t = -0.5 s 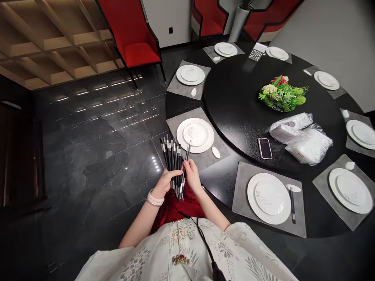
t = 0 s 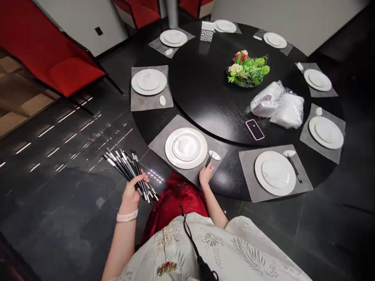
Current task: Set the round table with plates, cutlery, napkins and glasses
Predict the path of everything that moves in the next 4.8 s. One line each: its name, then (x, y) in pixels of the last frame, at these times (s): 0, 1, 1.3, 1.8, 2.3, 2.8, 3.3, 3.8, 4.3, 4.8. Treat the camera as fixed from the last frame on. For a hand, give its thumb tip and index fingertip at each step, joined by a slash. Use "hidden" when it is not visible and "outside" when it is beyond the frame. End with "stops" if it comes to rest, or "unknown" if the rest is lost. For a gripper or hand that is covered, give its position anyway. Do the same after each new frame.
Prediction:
bundle of black chopsticks: (131, 175) (124, 138) (114, 135) (74, 128) (60, 77) (86, 36) (102, 26) (105, 20) (106, 8) outside
pair of black chopsticks: hidden hidden hidden (89, 130) (156, 96) (155, 101) stops
left hand: (145, 178)/(143, 174) (131, 145)/(133, 142) (120, 142)/(126, 140) (76, 134)/(78, 135) (65, 80)/(70, 82) (87, 40)/(92, 43) (101, 30)/(106, 33) (101, 22)/(107, 26) (107, 10)/(108, 14) outside
right hand: (206, 169)/(212, 164) (203, 170)/(204, 170) (180, 149)/(184, 150) (95, 130)/(96, 127) (148, 100)/(155, 102) (147, 102)/(153, 105) (146, 100)/(151, 103) (130, 47)/(132, 53) (113, 5)/(114, 13) outside

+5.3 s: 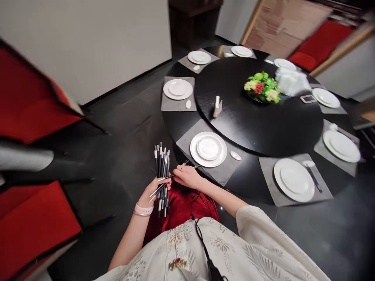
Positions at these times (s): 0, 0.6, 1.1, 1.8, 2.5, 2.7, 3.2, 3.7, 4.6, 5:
bundle of black chopsticks: (162, 178) (156, 144) (159, 136) (164, 139) (164, 140) (165, 139) (162, 124) (121, 73) (138, 52) (160, 43)
pair of black chopsticks: (175, 176) (233, 165) (227, 164) (225, 168) (228, 163) (230, 163) stops
pair of black chopsticks: hidden hidden hidden hidden hidden hidden (169, 125) (141, 60) (148, 52) (185, 100)
left hand: (170, 179)/(171, 179) (162, 151)/(162, 149) (165, 142)/(164, 140) (170, 145)/(169, 142) (170, 146)/(169, 143) (170, 145)/(170, 143) (166, 127)/(167, 127) (125, 75)/(130, 77) (144, 58)/(143, 57) (162, 48)/(162, 49)
right hand: (175, 177)/(175, 177) (228, 168)/(231, 165) (226, 167)/(226, 167) (224, 170)/(225, 171) (226, 166)/(227, 168) (227, 167)/(228, 168) (171, 113)/(170, 120) (136, 61)/(137, 63) (148, 60)/(148, 61) (177, 96)/(181, 101)

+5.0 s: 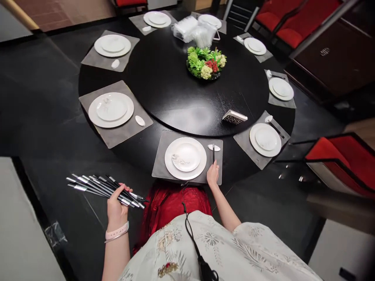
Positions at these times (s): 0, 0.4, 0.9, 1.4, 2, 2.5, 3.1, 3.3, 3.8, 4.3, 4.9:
bundle of black chopsticks: (107, 190) (93, 178) (99, 173) (78, 182) outside outside outside outside outside (15, 57) (19, 56)
pair of black chopsticks: hidden hidden hidden hidden hidden hidden hidden hidden (60, 76) (106, 120) (129, 124)
left hand: (125, 186)/(122, 185) (113, 178)/(110, 176) (117, 175)/(115, 172) (87, 184)/(93, 181) (1, 150)/(20, 145) outside outside outside outside/(3, 66) (16, 63)/(31, 67) (22, 63)/(36, 67)
right hand: (210, 165)/(213, 160) (208, 168)/(211, 164) (208, 168)/(211, 164) (73, 167)/(86, 169) outside/(12, 118) outside (6, 65)/(5, 69) (25, 63)/(22, 65) (60, 44)/(59, 60) (93, 118)/(97, 121) (117, 127)/(125, 129)

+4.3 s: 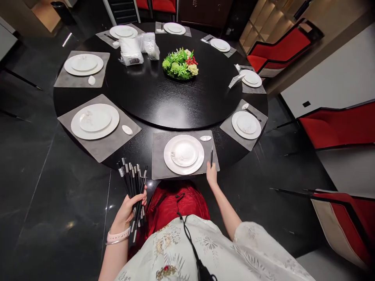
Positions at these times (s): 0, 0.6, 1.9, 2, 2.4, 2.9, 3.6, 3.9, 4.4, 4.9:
bundle of black chopsticks: (135, 195) (133, 192) outside outside outside outside outside outside outside (5, 12)
pair of black chopsticks: (212, 157) (205, 150) (207, 145) stops
pair of black chopsticks: hidden hidden outside outside (107, 116) (119, 132) (114, 131) (111, 129) stops
left hand: (146, 195)/(147, 188) (145, 191)/(145, 185) outside outside outside outside outside outside outside outside/(6, 16)
right hand: (207, 164)/(205, 166) (207, 159)/(208, 155) outside/(6, 181) (0, 169)/(17, 166) (91, 121)/(106, 120) (105, 135)/(115, 136) (101, 133)/(111, 135) (5, 49)/(16, 60) outside (1, 7)/(14, 18)

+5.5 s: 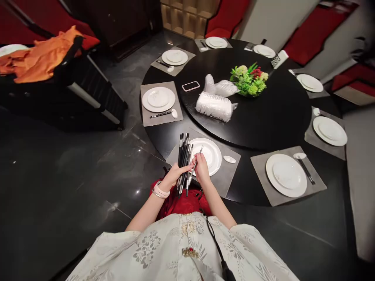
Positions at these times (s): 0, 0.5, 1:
bundle of black chopsticks: (184, 162) (187, 156) (155, 140)
pair of black chopsticks: (193, 170) (201, 169) (227, 176)
left hand: (192, 166)/(192, 164) (194, 165)/(190, 164) (163, 145)/(162, 144)
right hand: (197, 152)/(195, 156) (207, 158)/(206, 162) (221, 180)/(224, 178)

